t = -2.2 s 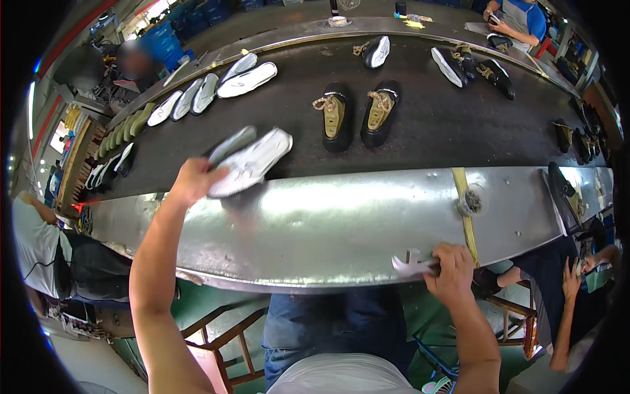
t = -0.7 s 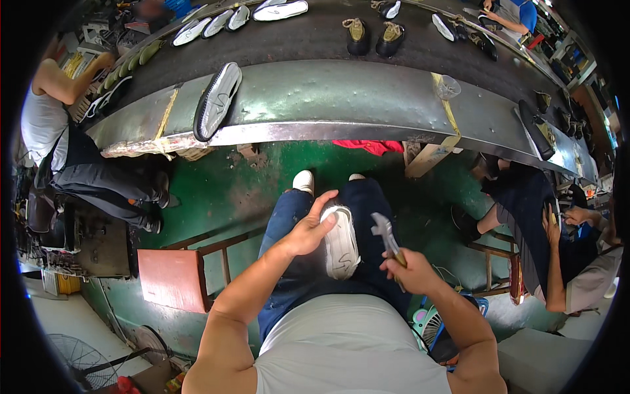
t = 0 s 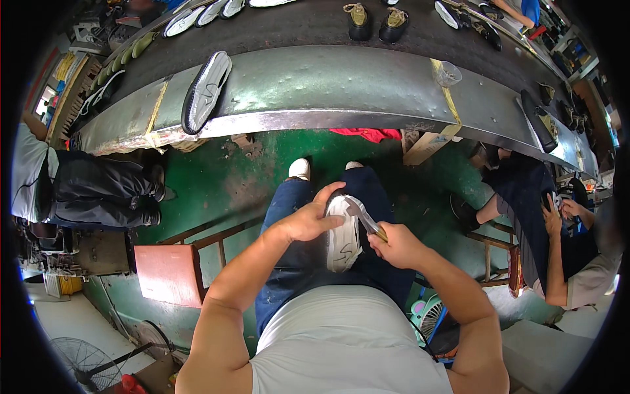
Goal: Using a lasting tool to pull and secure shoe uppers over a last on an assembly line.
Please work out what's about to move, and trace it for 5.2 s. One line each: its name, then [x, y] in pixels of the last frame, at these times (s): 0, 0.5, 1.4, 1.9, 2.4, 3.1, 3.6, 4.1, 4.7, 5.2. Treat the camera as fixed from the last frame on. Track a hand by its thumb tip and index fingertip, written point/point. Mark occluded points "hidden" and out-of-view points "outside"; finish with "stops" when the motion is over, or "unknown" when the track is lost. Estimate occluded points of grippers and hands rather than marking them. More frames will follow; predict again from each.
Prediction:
metal lasting pliers: [364, 219] [354, 207] [367, 217] [365, 228] [367, 235] [377, 238] [385, 212] [376, 216] [369, 257] [352, 254]
black and olive shoe on a last: [342, 231] [338, 227] [348, 229] [346, 235] [341, 231] [349, 252] [348, 235] [346, 234] [359, 234] [348, 227]
left hand: [339, 221]/[341, 183] [332, 195]/[333, 181] [351, 199]/[356, 185] [345, 210]/[351, 192] [341, 202]/[340, 185] [353, 281]/[348, 224] [344, 256]/[331, 206] [333, 229]/[333, 232] [345, 267]/[330, 230] [321, 227]/[326, 224]
right hand: [370, 239]/[374, 241] [357, 222]/[362, 220] [370, 234]/[363, 238] [373, 251]/[377, 245] [380, 254]/[384, 248] [357, 258]/[364, 236] [367, 234]/[372, 220] [356, 247]/[359, 231] [387, 275]/[382, 256] [366, 268]/[368, 258]

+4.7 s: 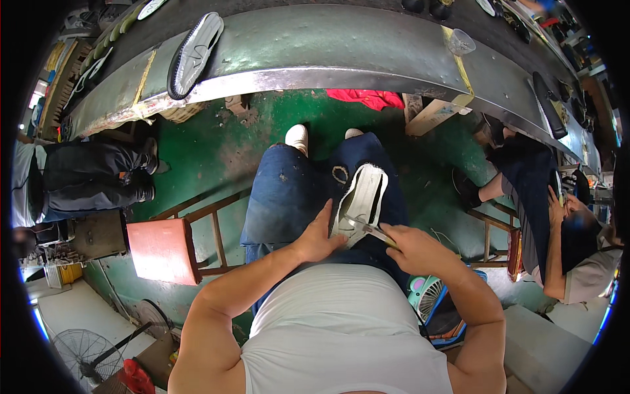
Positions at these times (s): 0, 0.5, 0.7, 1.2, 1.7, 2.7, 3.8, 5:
metal lasting pliers: [370, 230] [352, 226] [364, 217] [384, 194] [393, 201] [374, 216] [363, 206] [372, 229]
black and olive shoe on a last: [359, 205] [348, 196] [352, 200] [355, 196] [351, 201] [354, 201] [350, 198] [347, 199]
left hand: [344, 240]/[328, 200] [319, 196]/[324, 193] [324, 202]/[326, 193] [346, 218]/[354, 192] [340, 237]/[326, 194] [341, 208]/[336, 192] [342, 197]/[342, 171] [354, 198]/[347, 181]
right hand: [390, 250]/[385, 229] [367, 242]/[369, 231] [378, 235]/[378, 219] [390, 217]/[394, 214] [390, 225]/[389, 219] [386, 240]/[383, 217] [364, 231]/[360, 233] [384, 250]/[391, 246]

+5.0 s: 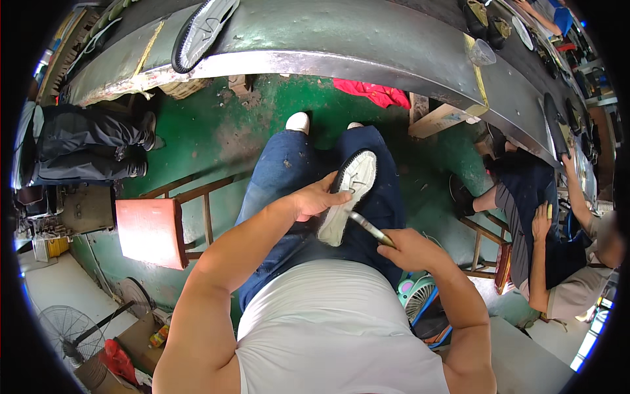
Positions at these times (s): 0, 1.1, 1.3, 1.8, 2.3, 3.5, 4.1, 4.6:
metal lasting pliers: [369, 228] [384, 210] [377, 207] [380, 207] [381, 202] [358, 189] [349, 191] [364, 161]
black and olive shoe on a last: [348, 195] [340, 149] outside outside outside stops
black and olive shoe on a last: [205, 32] [205, 32] [205, 32] [205, 32] [199, 43] [331, 195] stops
left hand: [354, 195]/[348, 176] [317, 172]/[318, 144] [333, 2]/outside outside outside [332, 165]/[331, 143] [325, 170]/[330, 148] [328, 161]/[330, 144]
right hand: [380, 251]/[386, 247] [386, 227]/[379, 232] [382, 221]/[375, 227] [385, 222]/[373, 228] [386, 216]/[375, 224] [359, 219]/[350, 218] [357, 214]/[361, 204] [362, 197]/[364, 192]

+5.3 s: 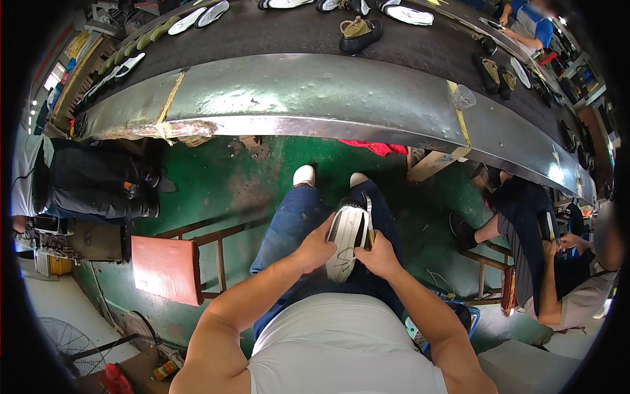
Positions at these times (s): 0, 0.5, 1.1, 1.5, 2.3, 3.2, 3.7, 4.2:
metal lasting pliers: [369, 219] [381, 254] [353, 260] [366, 237] [365, 223] [391, 247] [377, 250] [362, 241]
black and olive shoe on a last: [346, 237] [358, 240] [353, 236] [358, 234] [353, 238] [356, 219] [349, 233] [346, 238]
left hand: [331, 245]/[337, 215] [348, 265]/[341, 229] [326, 229]/[336, 231] [341, 237]/[340, 220] [339, 249]/[329, 235] [343, 230]/[332, 199] [337, 208]/[346, 208] [336, 220]/[340, 215]
right hand: [358, 247]/[367, 240] [390, 271]/[392, 263] [364, 276]/[369, 268] [380, 257]/[384, 244] [373, 243]/[380, 242] [385, 268]/[382, 261] [389, 273]/[386, 255] [367, 259]/[377, 257]

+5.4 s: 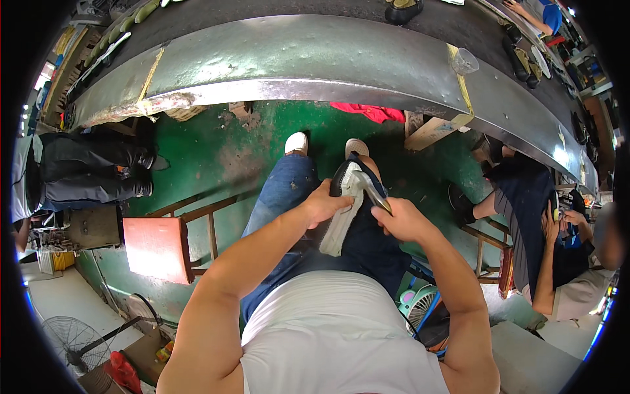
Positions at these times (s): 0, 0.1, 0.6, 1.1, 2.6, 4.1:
metal lasting pliers: [373, 193] [375, 209] [360, 238] [366, 230] [406, 87] [399, 76]
black and olive shoe on a last: [343, 208] [339, 207] [342, 206] [346, 201] outside outside
black shoe with white underside: hidden hidden hidden hidden outside [261, 34]
black shoe with white underside: hidden hidden hidden hidden outside [245, 4]
left hand: [352, 201]/[337, 186] [351, 197]/[336, 185] [353, 200]/[341, 185] [343, 221]/[323, 189] outside [235, 42]/[217, 43]
right hand: [375, 211]/[386, 221] [381, 231]/[391, 236] [372, 251]/[378, 243] [376, 246]/[386, 250] [422, 94]/[429, 76] [418, 88]/[421, 69]

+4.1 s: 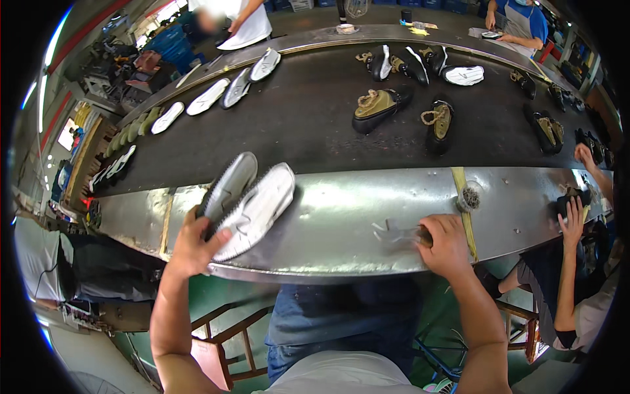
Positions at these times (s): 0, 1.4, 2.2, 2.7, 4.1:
metal lasting pliers: [402, 234] [344, 347] [380, 354] [371, 349] [390, 369]
black shoe with white underside: [255, 213] [356, 376] [354, 367] [351, 367] [361, 357]
black shoe with white underside: [227, 191] [221, 223] stops
left hand: [232, 238]/[216, 231] [364, 349]/[367, 325] [354, 339]/[355, 320] [350, 338]/[353, 320] [355, 375]/[343, 340]
right hand: [423, 241]/[424, 223] [371, 347]/[369, 340] [378, 369]/[378, 368] [380, 367]/[386, 360] [397, 382]/[396, 366]

